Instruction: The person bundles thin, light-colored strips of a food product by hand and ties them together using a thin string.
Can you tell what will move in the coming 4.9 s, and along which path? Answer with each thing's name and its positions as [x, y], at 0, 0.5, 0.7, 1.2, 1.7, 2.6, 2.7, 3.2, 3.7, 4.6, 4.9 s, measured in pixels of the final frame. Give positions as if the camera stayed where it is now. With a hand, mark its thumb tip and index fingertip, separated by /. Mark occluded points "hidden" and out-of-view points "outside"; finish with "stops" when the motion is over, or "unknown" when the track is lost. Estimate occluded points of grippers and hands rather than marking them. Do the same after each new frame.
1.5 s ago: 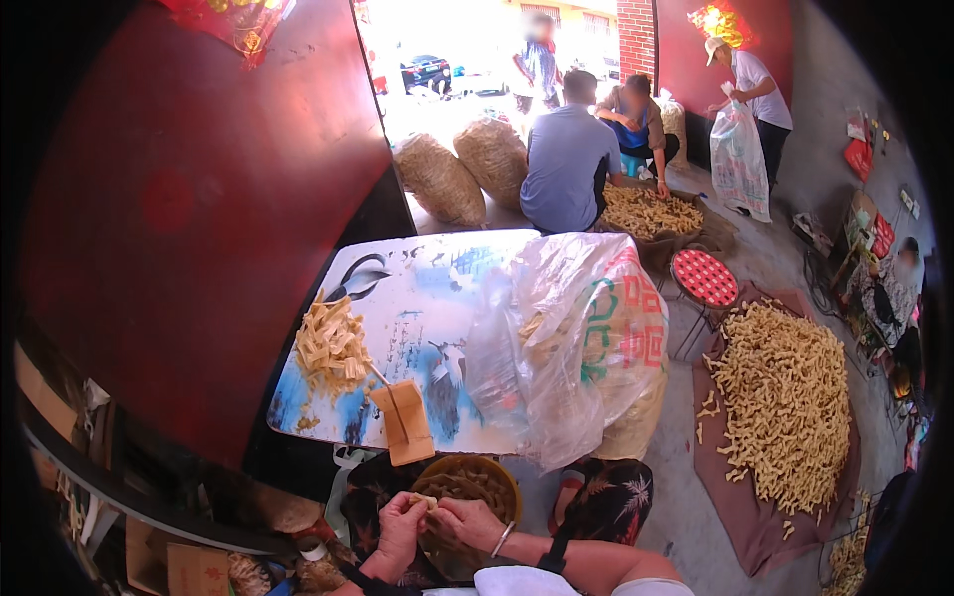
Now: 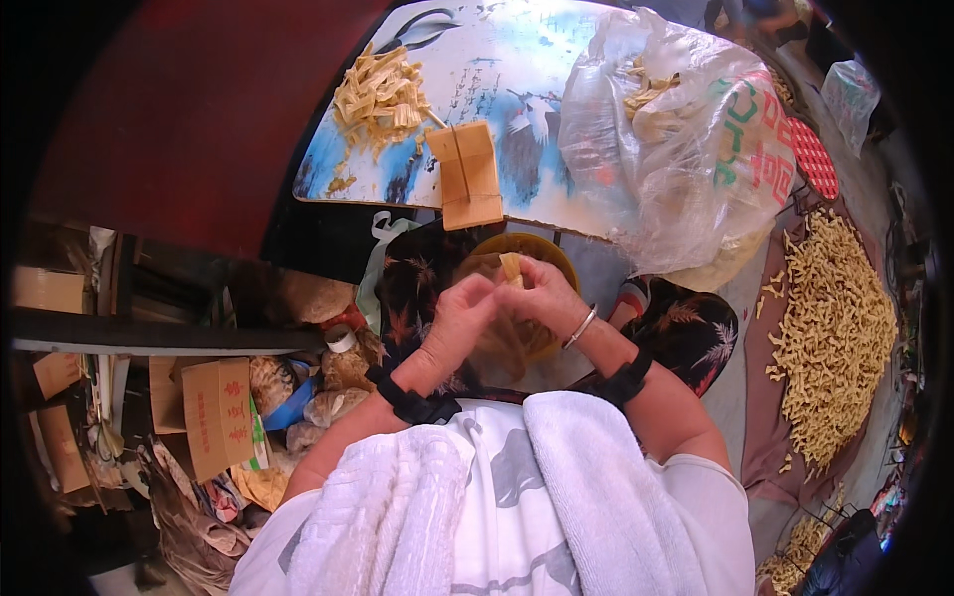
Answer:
long pale tofu skin strip: [499, 291] [501, 293] [493, 274] [470, 162] [472, 164] [442, 188] [450, 218] [485, 303] [470, 317] [422, 314] [425, 316]
small tofu skin bundle: [511, 268] [516, 267] [520, 246] [518, 140] [512, 144] [526, 192] [509, 239] hidden hidden hidden hidden
left hand: [501, 292]/[499, 300] [496, 301]/[498, 302] [480, 282]/[481, 279] [453, 163]/[452, 165] [457, 168]/[457, 171] [456, 188]/[457, 182] [465, 224]/[469, 216] [490, 308]/[491, 301] [463, 309]/[472, 312] [412, 307]/[420, 308] [415, 310]/[424, 310]
right hand: [500, 290]/[497, 283] [513, 288]/[507, 282] [518, 260]/[513, 260] [504, 150]/[514, 159] [503, 152]/[510, 155] [526, 205]/[509, 209] [515, 251]/[504, 249] [492, 323]/[492, 316] [577, 296]/[582, 297] [573, 288]/[583, 290] [576, 278]/[582, 273]

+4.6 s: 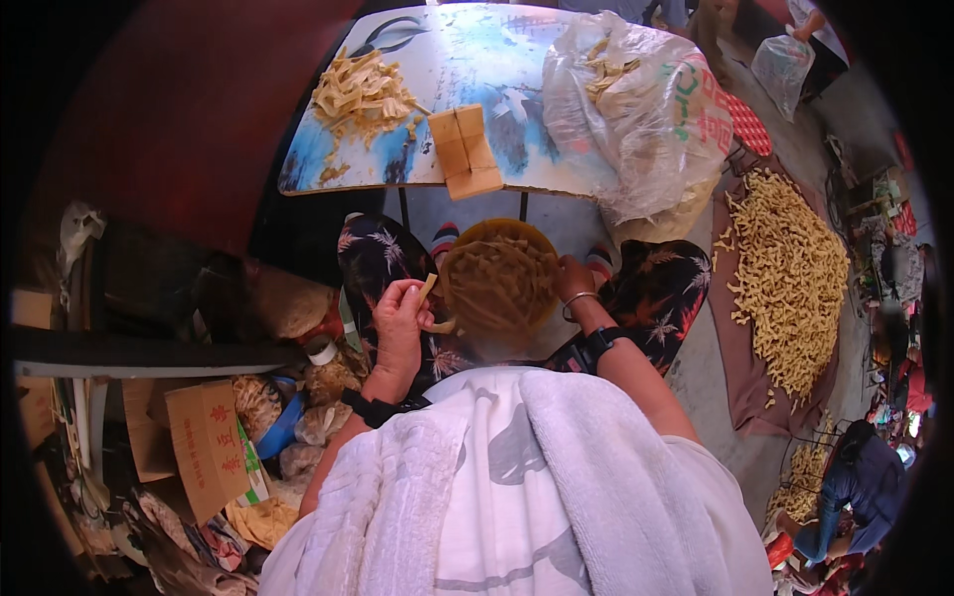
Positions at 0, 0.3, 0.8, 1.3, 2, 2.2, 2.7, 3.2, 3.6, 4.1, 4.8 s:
long pale tofu skin strip: [426, 291] [429, 293] [477, 271] [492, 280] [511, 275] [508, 271] [511, 271] [503, 265] [496, 269] [493, 273] [497, 247]
small tofu skin bundle: hidden hidden hidden hidden hidden hidden [513, 265] [505, 259] [501, 261] [497, 264] [480, 234]
left hand: [415, 285]/[424, 285] [418, 288]/[426, 287] [472, 276]/[474, 265] [484, 273]/[493, 291] [497, 293]/[506, 286] [495, 267]/[502, 255] [511, 265]/[518, 237] [496, 262]/[505, 244] [493, 263]/[491, 255] [494, 265]/[490, 271] [494, 248]/[501, 237]
right hand: [549, 261]/[557, 264] [550, 252]/[554, 247] [531, 264]/[526, 257] [501, 280]/[500, 276] [521, 278]/[516, 279] [527, 255]/[521, 261] [516, 253]/[509, 253] [504, 264]/[505, 257] [503, 272]/[499, 268] [503, 278]/[502, 286] [507, 261]/[509, 252]

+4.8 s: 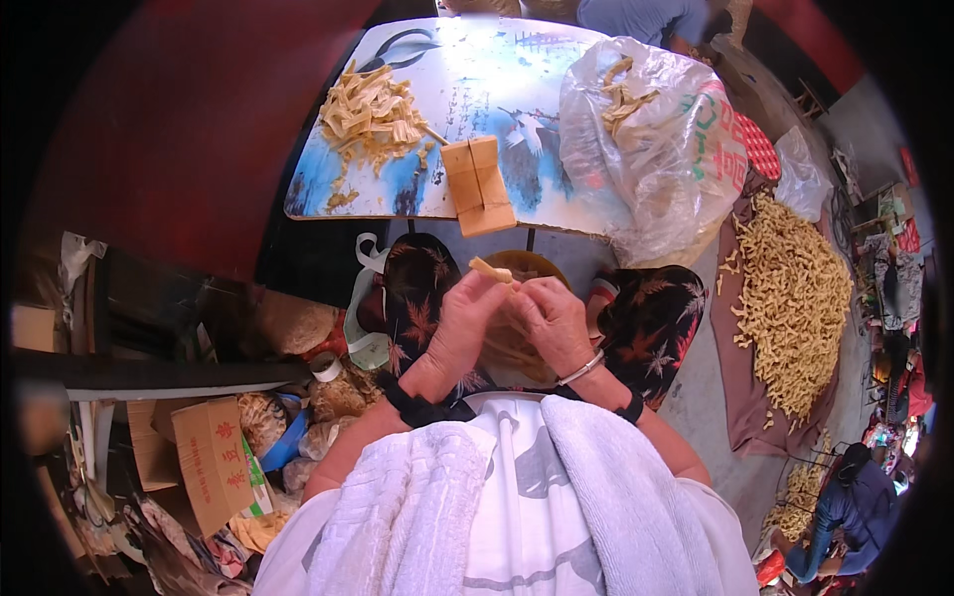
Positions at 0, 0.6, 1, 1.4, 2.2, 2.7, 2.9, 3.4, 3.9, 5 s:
long pale tofu skin strip: [507, 285] [511, 301] [505, 291] [485, 221] [439, 187] [444, 280] [461, 305] [513, 301] [502, 306] [503, 310]
small tofu skin bundle: [490, 271] [529, 279] [521, 253] [517, 187] [517, 167] [537, 265] hidden hidden hidden hidden
left hand: [504, 286]/[511, 274] [509, 304]/[513, 316] [496, 300]/[502, 316] [470, 227]/[471, 236] [453, 180]/[456, 185] [432, 250]/[464, 258] [456, 282]/[473, 284] [504, 309]/[504, 300] [504, 308]/[511, 305] [500, 314]/[502, 306]
right hand: [517, 299]/[519, 289] [505, 299]/[514, 294] [515, 267]/[516, 271] [514, 201]/[512, 212] [514, 177]/[507, 183] [541, 269]/[537, 277] [551, 296]/[553, 294] [516, 296]/[511, 283] [490, 343]/[489, 331] [509, 302]/[503, 306]

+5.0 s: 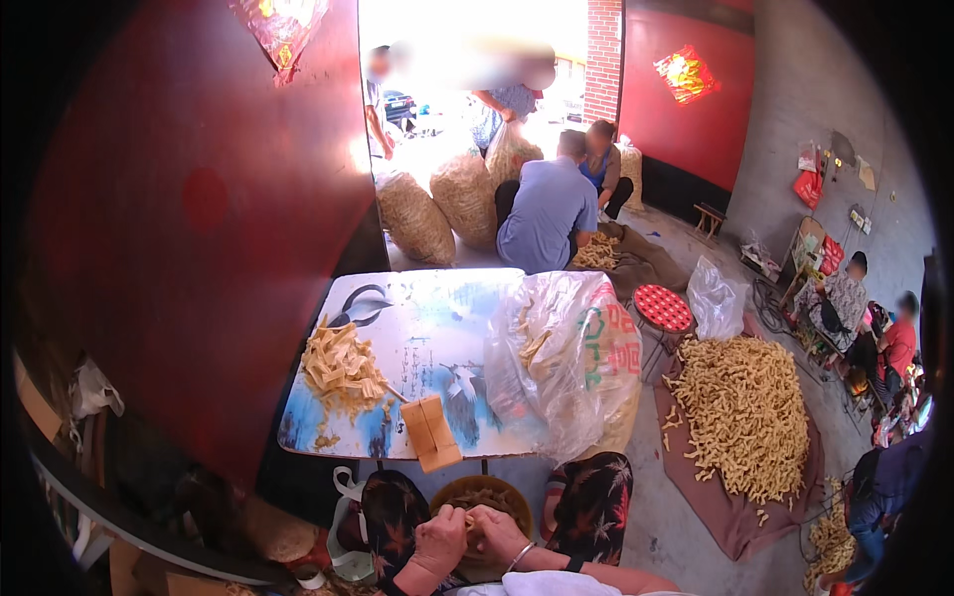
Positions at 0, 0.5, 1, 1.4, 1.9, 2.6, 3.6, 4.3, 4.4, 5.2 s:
long pale tofu skin strip: [465, 521] [462, 523] [459, 523] [462, 509] [468, 506] [468, 522] [427, 422] [420, 510] [421, 513] [455, 526]
small tofu skin bundle: [468, 519] [467, 518] [462, 519] [456, 500] [469, 499] [487, 497] [446, 404] hidden hidden hidden
left hand: [462, 524]/[463, 518] [462, 519]/[462, 509] [455, 514]/[454, 515] [457, 508]/[463, 500] [466, 510]/[472, 505] [462, 525]/[463, 531] [421, 422]/[420, 424] [422, 512]/[423, 508] [424, 517]/[425, 512] [448, 521]/[454, 525]
right hand: [470, 515]/[465, 519] [473, 509]/[459, 514] [472, 513]/[472, 523] [471, 512]/[472, 510] [472, 502]/[466, 504] [470, 509]/[476, 508] [443, 411]/[448, 417] [528, 498]/[534, 497] [528, 501]/[535, 499] [465, 520]/[463, 512]

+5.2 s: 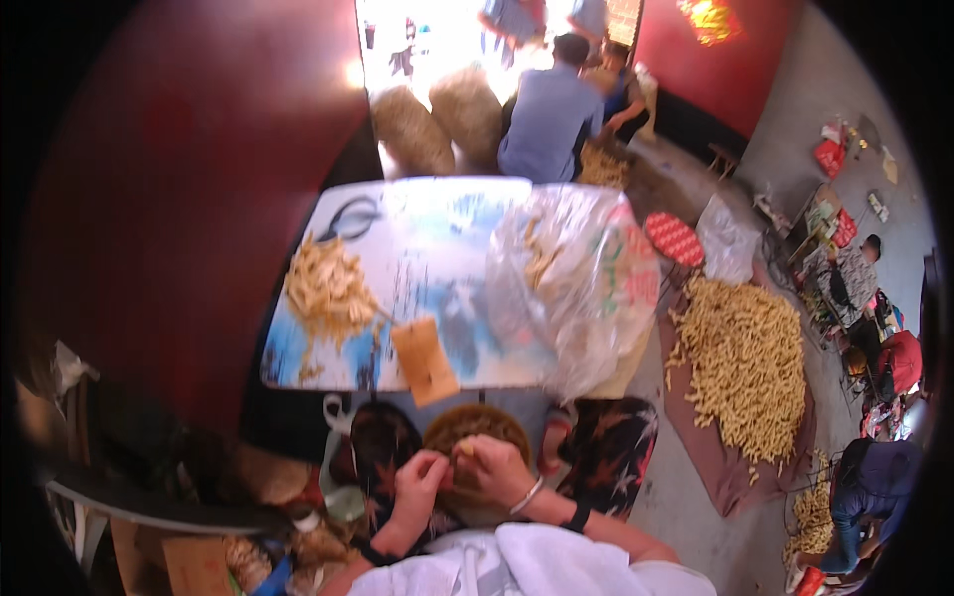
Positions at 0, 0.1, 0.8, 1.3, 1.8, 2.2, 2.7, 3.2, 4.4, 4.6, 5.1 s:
long pale tofu skin strip: [453, 465] [454, 463] [448, 476] [463, 482] [462, 460] [466, 462] [463, 468] [456, 458] [468, 442] [479, 446] [465, 464]
small tofu skin bundle: hidden hidden hidden hidden hidden hidden [465, 463] [461, 454] [466, 428] [487, 433] [488, 437]
left hand: [445, 459]/[452, 463] [439, 460]/[454, 471] [435, 453]/[447, 452] [457, 483]/[456, 482] [467, 467]/[464, 463] [462, 465]/[463, 464] [462, 461]/[464, 456] [466, 453]/[463, 446] [469, 451]/[467, 441] [478, 461]/[478, 450] [452, 463]/[455, 465]
right hand: [464, 460]/[461, 450] [463, 462]/[461, 455] [460, 476]/[461, 476] [463, 470]/[464, 463] [464, 449]/[467, 447] [476, 445]/[470, 433] [467, 451]/[465, 446] [459, 445]/[451, 452] [481, 445]/[479, 435] [480, 436]/[470, 434] [476, 452]/[478, 448]

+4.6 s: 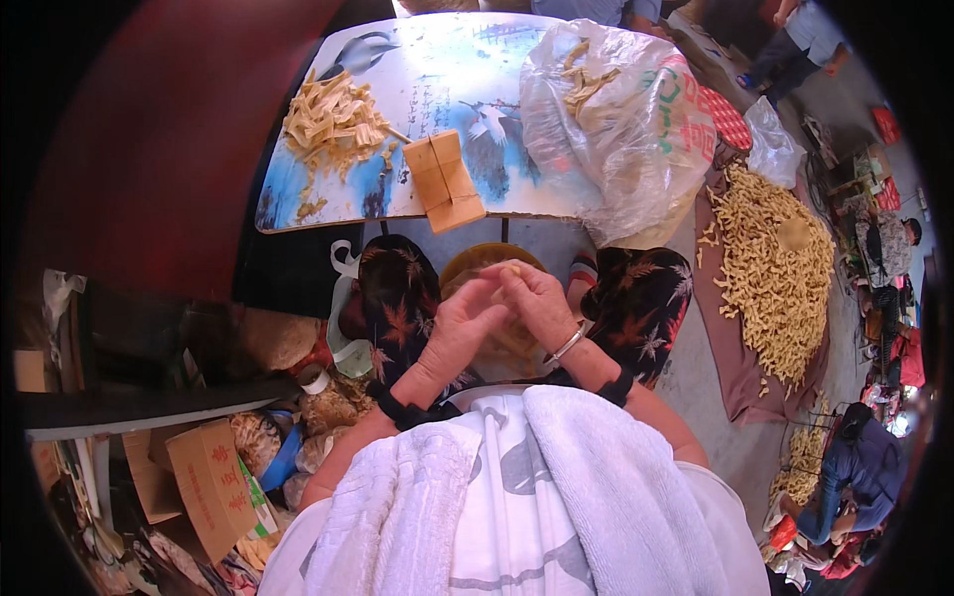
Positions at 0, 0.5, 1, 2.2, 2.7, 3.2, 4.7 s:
long pale tofu skin strip: [502, 286] [486, 306] [495, 297] [441, 171] [417, 203] [461, 296] [480, 309]
small tofu skin bundle: [513, 271] [514, 275] [503, 275] [471, 147] [494, 193] hidden hidden
left hand: [500, 304]/[501, 292] [471, 305]/[473, 307] [490, 308]/[493, 313] [427, 176]/[426, 182] [410, 198]/[423, 202] [459, 304]/[462, 297] [478, 313]/[480, 298]
right hand: [504, 273]/[492, 272] [499, 292]/[501, 287] [499, 284]/[499, 291] [464, 155]/[469, 157] [498, 208]/[497, 205] [542, 294]/[548, 289] [482, 288]/[479, 293]

